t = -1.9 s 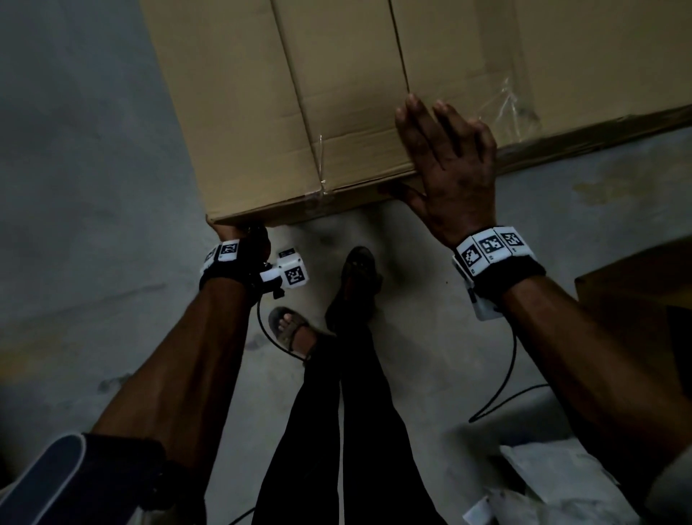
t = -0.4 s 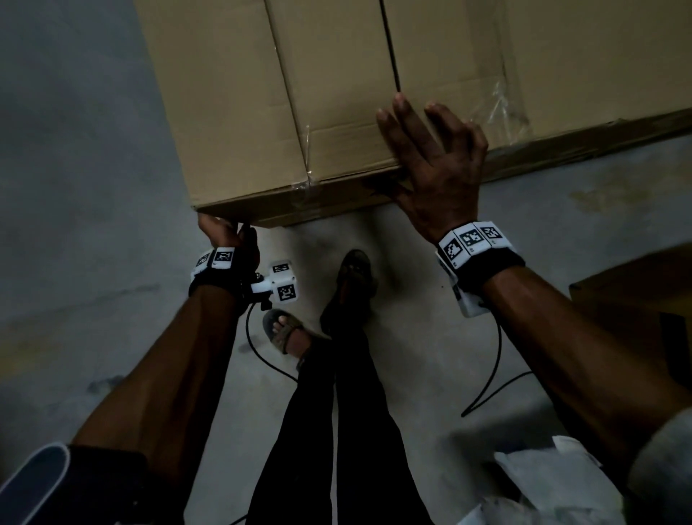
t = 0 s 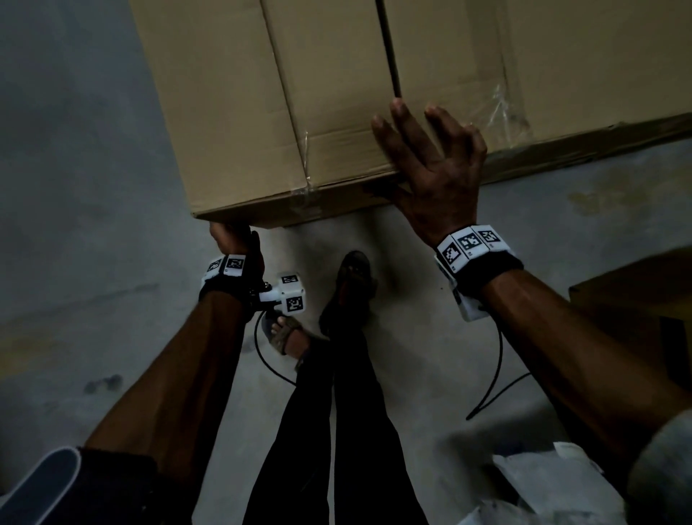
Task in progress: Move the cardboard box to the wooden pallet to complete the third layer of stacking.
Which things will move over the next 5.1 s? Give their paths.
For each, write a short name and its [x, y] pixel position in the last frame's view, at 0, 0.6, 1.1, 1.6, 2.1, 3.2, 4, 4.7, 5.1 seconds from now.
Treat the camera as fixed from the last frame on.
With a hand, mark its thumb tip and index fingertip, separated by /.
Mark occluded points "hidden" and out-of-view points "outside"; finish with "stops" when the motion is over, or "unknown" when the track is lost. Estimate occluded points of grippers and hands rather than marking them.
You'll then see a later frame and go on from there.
taped brown cardboard box: [279, 78] [280, 72] outside stops
left hand: [216, 226]/[223, 227] [241, 225]/[227, 210] [260, 228]/[266, 241] [516, 218]/[534, 177] [425, 171]/[408, 103] [428, 200]/[406, 112] unknown
right hand: [356, 183]/[371, 124] [366, 172]/[377, 114] [393, 180]/[431, 112] [577, 177]/[570, 176] [527, 177]/[537, 162] [603, 229]/[607, 213] outside unknown

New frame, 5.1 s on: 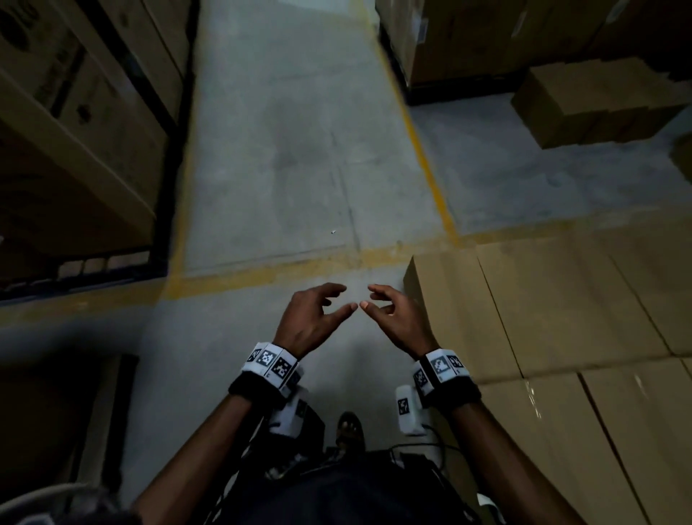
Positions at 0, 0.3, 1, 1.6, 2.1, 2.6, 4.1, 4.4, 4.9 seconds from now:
taped brown cardboard box: [562, 95] [562, 95] [562, 95] [562, 95] [562, 95] [562, 95] [556, 89] [561, 79] [571, 59]
left hand: [357, 303]/[346, 286] [361, 187]/[356, 180] [451, 48]/[453, 47] outside outside outside unknown
right hand: [362, 301]/[369, 285] [369, 192]/[376, 185] [468, 61]/[477, 62] outside/[590, 1] outside outside [592, 89]/[595, 98] unknown

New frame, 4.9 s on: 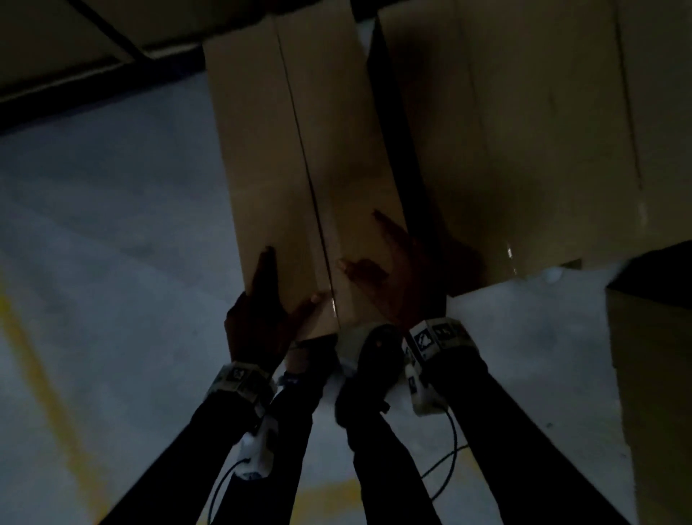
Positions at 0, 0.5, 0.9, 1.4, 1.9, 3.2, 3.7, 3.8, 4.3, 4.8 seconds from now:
taped brown cardboard box: [247, 215] [58, 327] hidden hidden hidden outside outside outside outside outside

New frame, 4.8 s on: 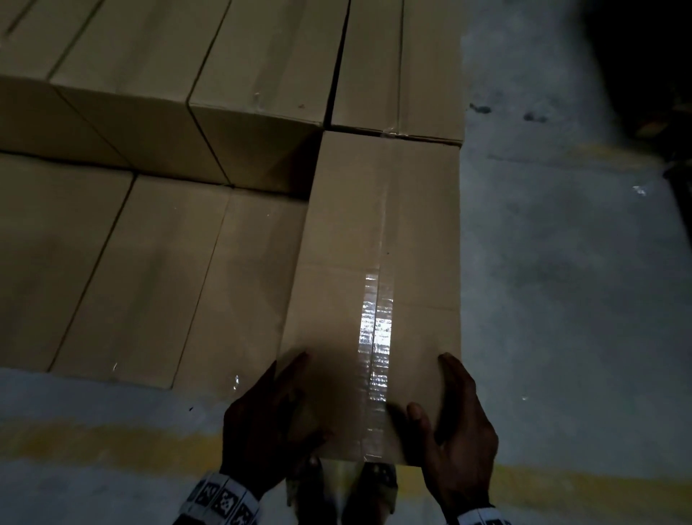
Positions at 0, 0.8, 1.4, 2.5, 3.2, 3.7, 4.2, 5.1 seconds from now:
taped brown cardboard box: [377, 287] [381, 283] [398, 300] [372, 366] [366, 378] [366, 373] [367, 369] [372, 373]
left hand: [331, 425]/[309, 353] [337, 416]/[315, 345] [336, 400]/[319, 346] [290, 403]/[295, 395] [291, 405]/[289, 389] unknown
right hand: [417, 403]/[445, 354] [424, 395]/[450, 351] [436, 397]/[459, 353] [427, 407]/[417, 400] [427, 406]/[420, 394] unknown

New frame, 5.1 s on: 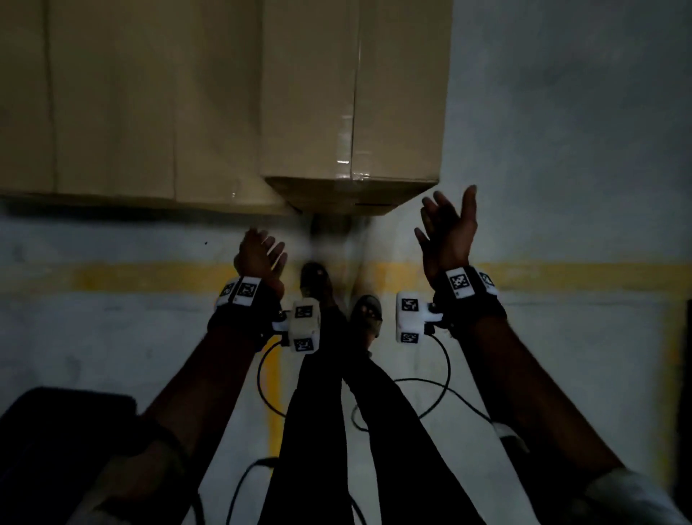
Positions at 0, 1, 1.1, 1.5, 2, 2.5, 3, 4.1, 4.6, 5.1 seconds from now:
left hand: [256, 230]/[271, 234] outside outside outside outside outside outside outside outside outside
right hand: [468, 191]/[432, 195] outside outside outside outside outside outside outside outside outside

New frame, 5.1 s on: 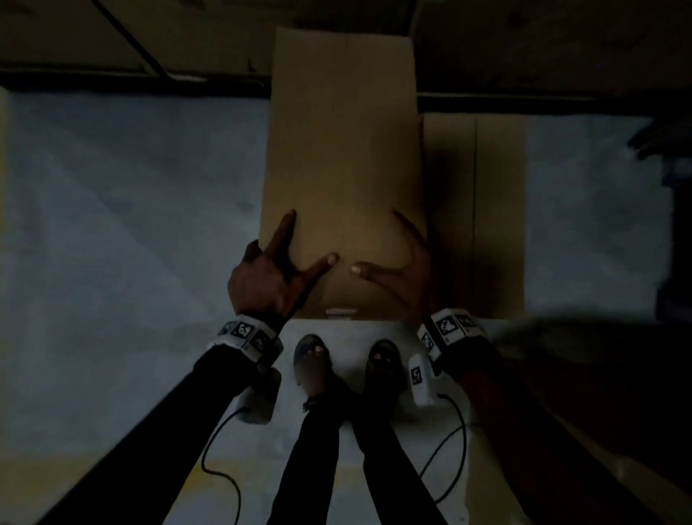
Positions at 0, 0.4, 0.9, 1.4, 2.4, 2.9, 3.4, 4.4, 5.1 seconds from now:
taped brown cardboard box: [343, 173] [188, 6] hidden hidden hidden hidden outside outside outside

